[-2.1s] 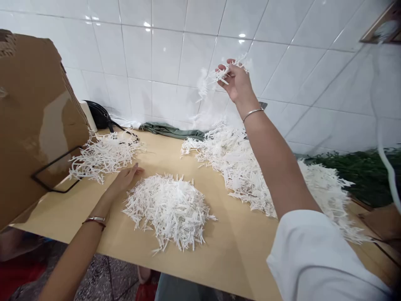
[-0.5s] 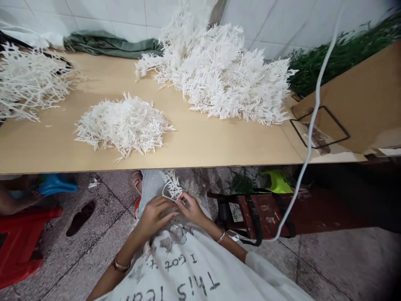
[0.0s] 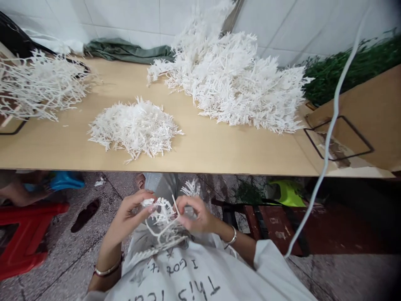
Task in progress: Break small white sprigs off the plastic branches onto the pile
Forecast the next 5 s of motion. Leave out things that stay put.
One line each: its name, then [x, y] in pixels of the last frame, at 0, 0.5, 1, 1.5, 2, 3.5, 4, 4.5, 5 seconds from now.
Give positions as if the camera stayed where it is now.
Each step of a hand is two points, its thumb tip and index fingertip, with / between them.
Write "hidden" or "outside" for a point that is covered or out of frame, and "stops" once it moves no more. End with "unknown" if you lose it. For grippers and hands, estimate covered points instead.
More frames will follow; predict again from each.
white plastic branch: [166, 219] [168, 194] [170, 182] [169, 185] [170, 185] [174, 182] [167, 196] [139, 208] [163, 187]
small white sprig: hidden hidden hidden hidden hidden hidden [164, 173] [168, 128] [163, 124]
left hand: [153, 205]/[155, 205] [157, 167]/[157, 176] [157, 157]/[153, 148] [170, 166]/[171, 171] [158, 163]/[164, 174] [167, 162]/[163, 178] unknown
right hand: [179, 219]/[184, 217] [183, 195]/[174, 188] [164, 152]/[171, 159] [160, 160]/[169, 166] [158, 155]/[167, 160] [158, 151]/[181, 155] [164, 165]/[186, 176] [159, 130]/[178, 138] [159, 124]/[176, 125]

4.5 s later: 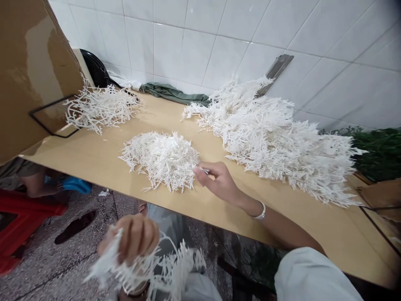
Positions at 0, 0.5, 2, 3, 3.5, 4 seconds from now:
white plastic branch: [149, 266] [181, 240] [171, 257] [182, 265] [190, 274] [181, 262]
small white sprig: [202, 171] [192, 160] hidden hidden hidden hidden
left hand: [119, 229]/[132, 248] [173, 194]/[171, 211] [164, 193]/[163, 213] unknown
right hand: [193, 171]/[209, 184] [188, 159]/[204, 164] [188, 181]/[197, 190] [190, 235]/[205, 239] [193, 237]/[205, 245] [192, 208]/[199, 215]

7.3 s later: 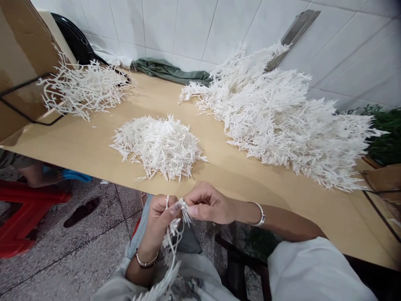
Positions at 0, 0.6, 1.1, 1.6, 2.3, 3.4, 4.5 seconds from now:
white plastic branch: [170, 247] [169, 246] [173, 261] [162, 255] [157, 250] [143, 298] [155, 242]
small white sprig: hidden hidden [186, 220] [192, 160] hidden hidden hidden
right hand: [186, 211]/[208, 213] [178, 210]/[194, 218] [184, 214]/[204, 227] [185, 161]/[195, 173] [183, 154]/[182, 137] [167, 244]/[164, 197] [185, 211]/[195, 213]

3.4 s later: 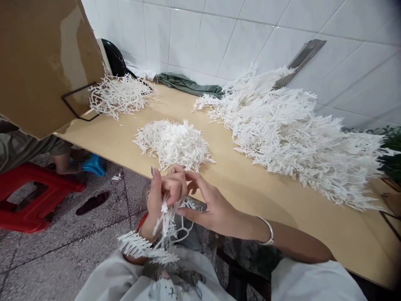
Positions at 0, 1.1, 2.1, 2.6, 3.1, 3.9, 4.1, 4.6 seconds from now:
white plastic branch: [163, 232] [169, 208] [166, 213] [173, 213] [174, 207] [175, 199] [175, 198] [163, 207]
small white sprig: hidden hidden hidden [195, 200] [204, 193] [204, 156] hidden hidden
left hand: [153, 167]/[170, 212] [177, 209]/[184, 188] [182, 192]/[180, 207] [180, 179]/[178, 206] unknown
right hand: [178, 211]/[178, 178] [193, 192]/[202, 194] [187, 190]/[198, 203] [196, 198]/[214, 204] [200, 189]/[217, 197] [195, 153]/[206, 156] [193, 162]/[195, 168] [185, 189]/[197, 198]

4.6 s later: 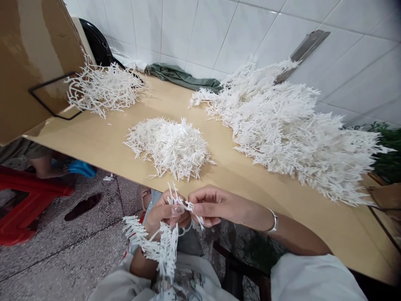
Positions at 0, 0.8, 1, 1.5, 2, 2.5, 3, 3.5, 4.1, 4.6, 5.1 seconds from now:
white plastic branch: [164, 232] [169, 241] [169, 243] [177, 239] [176, 226] [169, 238] [177, 251] [168, 222] [168, 220] [169, 216] [171, 220]
left hand: [183, 205]/[175, 225] [182, 207]/[178, 226] [183, 220]/[178, 226] [174, 201]/[172, 221] [186, 190]/[189, 201] [188, 198]/[176, 222] [154, 194]/[159, 216] [163, 177]/[173, 197] [160, 176]/[174, 181] [182, 193]/[178, 197] [184, 195]/[172, 206]
right hand: [191, 210]/[204, 217] [192, 212]/[210, 225] [196, 223]/[220, 235] [198, 165]/[212, 177] [199, 152]/[205, 154] [189, 205]/[205, 217] [197, 186]/[210, 195] [197, 155]/[210, 160] [189, 188]/[192, 194] [196, 184]/[207, 195] [188, 203]/[204, 213]

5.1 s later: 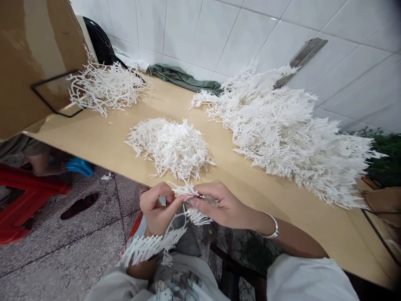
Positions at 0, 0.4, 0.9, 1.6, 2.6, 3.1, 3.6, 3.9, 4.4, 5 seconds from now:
white plastic branch: [172, 219] [177, 226] [171, 220] [172, 225] [202, 243] [199, 247] [193, 250] [182, 233] [177, 227] [181, 233]
left hand: [185, 194]/[173, 205] [192, 200]/[184, 208] [179, 188]/[179, 192] [183, 189]/[184, 198] [190, 196]/[175, 214] [189, 197]/[187, 220] [185, 206]/[178, 230] [177, 198]/[180, 212] [183, 192]/[179, 206] [179, 203]/[168, 217]
right hand: [189, 202]/[205, 212] [189, 205]/[195, 213] [191, 200]/[195, 214] [190, 191]/[197, 195] [192, 199]/[210, 206] [201, 213]/[219, 227] [203, 223]/[222, 232] [203, 204]/[210, 221] [190, 194]/[191, 194] [191, 209]/[203, 218]

